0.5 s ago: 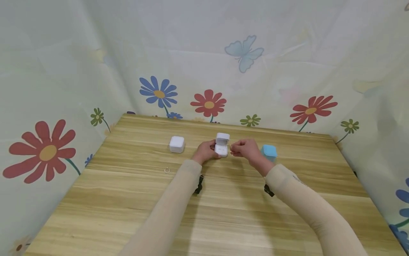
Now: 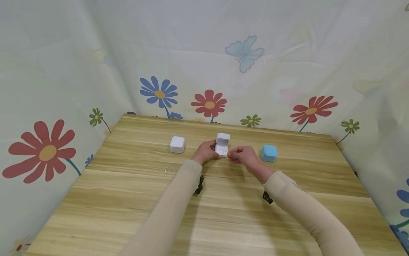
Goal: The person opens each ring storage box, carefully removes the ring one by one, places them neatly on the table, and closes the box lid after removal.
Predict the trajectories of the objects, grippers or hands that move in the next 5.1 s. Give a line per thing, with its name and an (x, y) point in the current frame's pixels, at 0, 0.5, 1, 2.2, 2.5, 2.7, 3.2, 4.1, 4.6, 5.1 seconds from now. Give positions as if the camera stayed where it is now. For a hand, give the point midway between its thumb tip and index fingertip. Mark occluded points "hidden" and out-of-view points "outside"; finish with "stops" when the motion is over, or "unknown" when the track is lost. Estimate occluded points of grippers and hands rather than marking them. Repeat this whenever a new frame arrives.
gold ring: (226, 156) (224, 158) (224, 161) (221, 169) stops
right hand: (224, 153) (222, 157) (222, 160) (219, 168) stops

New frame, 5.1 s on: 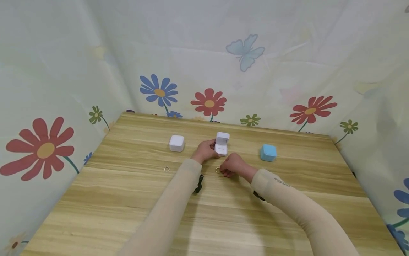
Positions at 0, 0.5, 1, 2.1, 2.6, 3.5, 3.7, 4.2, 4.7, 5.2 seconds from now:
right hand: (216, 169) (216, 169) (216, 169) (221, 162) (225, 150) (227, 137) (225, 136) (221, 136) stops

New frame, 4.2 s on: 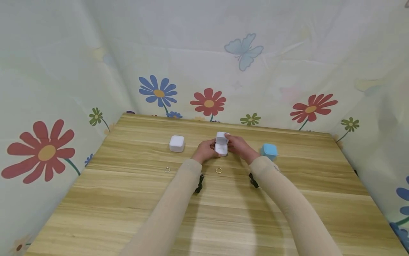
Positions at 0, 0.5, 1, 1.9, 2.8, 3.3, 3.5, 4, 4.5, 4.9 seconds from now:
right hand: (221, 136) (222, 137) (220, 138) (220, 141) (219, 145) stops

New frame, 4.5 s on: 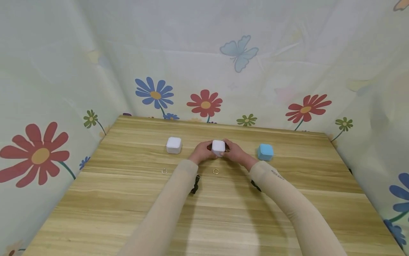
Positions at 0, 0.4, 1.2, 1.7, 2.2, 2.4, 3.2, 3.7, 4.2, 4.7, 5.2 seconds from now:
left hand: (213, 148) (213, 148) (208, 144) (206, 146) (206, 149) (209, 151) (228, 156) (241, 152) (250, 151) (251, 151) (252, 154)
right hand: (217, 146) (216, 147) (222, 147) (225, 150) (229, 153) (230, 153) (242, 154) (256, 147) (264, 143) (265, 144) (262, 147)

